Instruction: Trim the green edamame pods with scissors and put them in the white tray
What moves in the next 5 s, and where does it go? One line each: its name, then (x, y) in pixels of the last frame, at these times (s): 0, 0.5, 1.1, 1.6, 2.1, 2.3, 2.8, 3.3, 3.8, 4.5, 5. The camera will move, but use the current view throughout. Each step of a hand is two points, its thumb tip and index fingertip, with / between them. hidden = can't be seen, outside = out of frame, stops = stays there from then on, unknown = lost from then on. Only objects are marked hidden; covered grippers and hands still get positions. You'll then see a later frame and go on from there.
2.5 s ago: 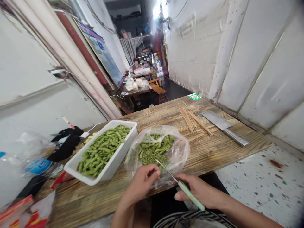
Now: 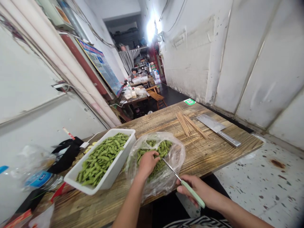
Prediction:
green edamame pod: (157, 156) (162, 164) (161, 167) (153, 161) (160, 168) (151, 165) hidden hidden hidden hidden hidden
green edamame pod: hidden hidden hidden hidden hidden hidden (162, 153) (160, 157) (162, 166) (162, 161) (162, 162)
left hand: (159, 158)/(160, 156) (164, 160)/(164, 166) (163, 168)/(165, 172) (157, 161)/(157, 163) (164, 167)/(161, 169) (151, 160)/(151, 161) (163, 155)/(163, 153) (163, 156)/(162, 156) (166, 162)/(165, 168) (164, 158)/(160, 163) (164, 159)/(159, 166)
right hand: (177, 188)/(179, 188) (178, 185)/(178, 185) (178, 191)/(181, 192) (179, 182)/(180, 188) (174, 187)/(177, 191) (175, 186)/(179, 187) (184, 172)/(180, 186) (179, 182)/(179, 187) (177, 185)/(177, 184) (179, 182)/(177, 188) (177, 181)/(180, 189)

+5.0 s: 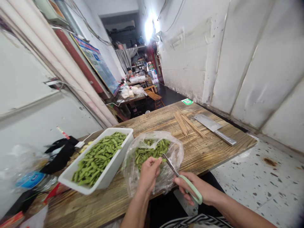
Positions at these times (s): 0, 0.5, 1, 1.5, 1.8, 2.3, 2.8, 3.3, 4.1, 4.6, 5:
green-handled scissors: (181, 177) (185, 174) (186, 176) (186, 176) (188, 175) (183, 176) (182, 177) (184, 176) (185, 174) (189, 174) (189, 177)
green edamame pod: hidden hidden hidden hidden (166, 153) (163, 161) (164, 162) (162, 158) (168, 160) hidden hidden
right hand: (177, 178)/(179, 186) (180, 176)/(182, 183) (180, 179)/(180, 184) (182, 176)/(183, 183) (183, 177)/(182, 179) (179, 187)/(177, 178) (177, 188)/(175, 177) (180, 179)/(181, 184) (179, 178)/(183, 183) (186, 162)/(181, 174) (186, 173)/(183, 182)

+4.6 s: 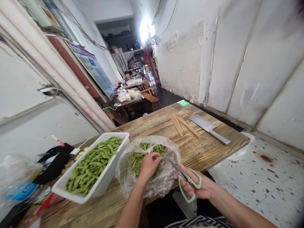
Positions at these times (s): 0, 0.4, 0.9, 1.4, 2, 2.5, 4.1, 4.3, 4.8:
green-handled scissors: (183, 176) (182, 179) (178, 180) (178, 181) (178, 181) (179, 181) hidden (178, 177) (179, 176)
green edamame pod: (158, 156) (159, 156) (157, 163) (157, 168) (159, 162) (159, 167) hidden hidden hidden
left hand: (161, 158)/(161, 157) (160, 158)/(160, 162) (161, 166)/(163, 172) (161, 170)/(164, 174) (162, 163)/(162, 162) (161, 164)/(162, 171) (159, 161)/(161, 166) (161, 163)/(161, 171) (158, 161)/(157, 163)
right hand: (181, 164)/(176, 177) (179, 176)/(177, 185) (174, 193)/(175, 179) (176, 200)/(174, 173) (172, 189)/(176, 189) (174, 195)/(172, 182) unknown

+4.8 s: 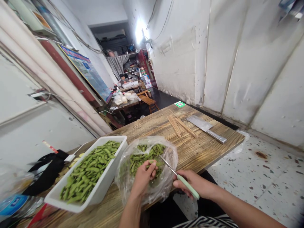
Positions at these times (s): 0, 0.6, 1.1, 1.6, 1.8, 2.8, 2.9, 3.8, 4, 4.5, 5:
green-handled scissors: (179, 177) (177, 178) (180, 179) (179, 182) (182, 182) (184, 184) (188, 184) (185, 182) (187, 183) (178, 202) (183, 196)
green edamame pod: (153, 165) (155, 169) (99, 174) hidden hidden hidden hidden hidden hidden hidden hidden
green edamame pod: hidden hidden hidden hidden hidden hidden hidden hidden hidden (145, 181) (152, 171)
left hand: (157, 162)/(156, 165) (156, 165)/(157, 165) (106, 169)/(107, 166) (101, 141)/(104, 136) (116, 140)/(116, 141) (147, 140)/(146, 136) (146, 136)/(146, 137) unknown
right hand: (173, 184)/(175, 185) (171, 185)/(174, 186) (173, 187)/(177, 188) (174, 191)/(178, 190) (177, 191)/(181, 190) (180, 193)/(184, 192) (182, 192)/(185, 191) (181, 190)/(188, 191) (182, 189)/(185, 190) (176, 197)/(173, 212) (179, 202)/(175, 204)

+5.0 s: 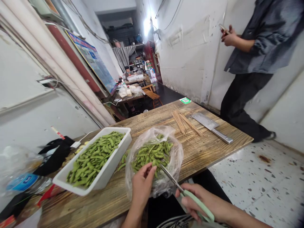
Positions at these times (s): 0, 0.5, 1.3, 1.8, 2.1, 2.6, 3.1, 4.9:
green-handled scissors: (184, 192) (180, 179) (183, 178) (184, 176) (186, 175) (186, 175) (184, 177) (183, 178)
green edamame pod: (154, 165) (161, 164) (161, 162) (153, 156) hidden hidden hidden hidden
green edamame pod: hidden hidden hidden hidden (158, 150) (159, 160) (165, 166) hidden
left hand: (156, 167)/(154, 164) (164, 165)/(162, 164) (163, 162)/(159, 164) (151, 154)/(152, 154) (157, 151)/(158, 147) (163, 157)/(166, 160) (168, 162)/(168, 167) (74, 153)/(76, 151)
right hand: (180, 197)/(176, 198) (175, 189)/(176, 185) (179, 186)/(176, 183) (178, 181)/(178, 182) (180, 179)/(181, 181) (180, 183)/(181, 182) (177, 185)/(181, 185) (179, 183)/(177, 184)

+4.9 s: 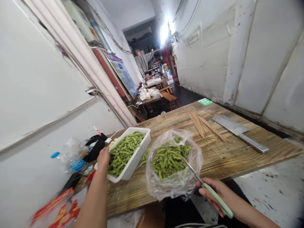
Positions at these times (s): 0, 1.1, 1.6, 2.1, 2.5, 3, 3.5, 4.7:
green edamame pod: hidden (175, 161) (181, 163) (182, 166) (179, 164) (182, 164) hidden hidden
green edamame pod: hidden hidden hidden hidden hidden hidden (171, 153) (182, 167)
left hand: (108, 147)/(110, 146) (177, 162)/(175, 162) (183, 165)/(181, 164) (185, 168)/(183, 171) (183, 163)/(181, 163) (184, 165)/(182, 165) (170, 155)/(172, 152) (184, 166)/(184, 170)
right hand: (198, 188)/(196, 189) (198, 192)/(197, 188) (197, 196)/(194, 186) (196, 195)/(195, 190) (198, 189)/(197, 189) (197, 190)/(196, 191) (197, 190)/(198, 190) (195, 194)/(197, 193)

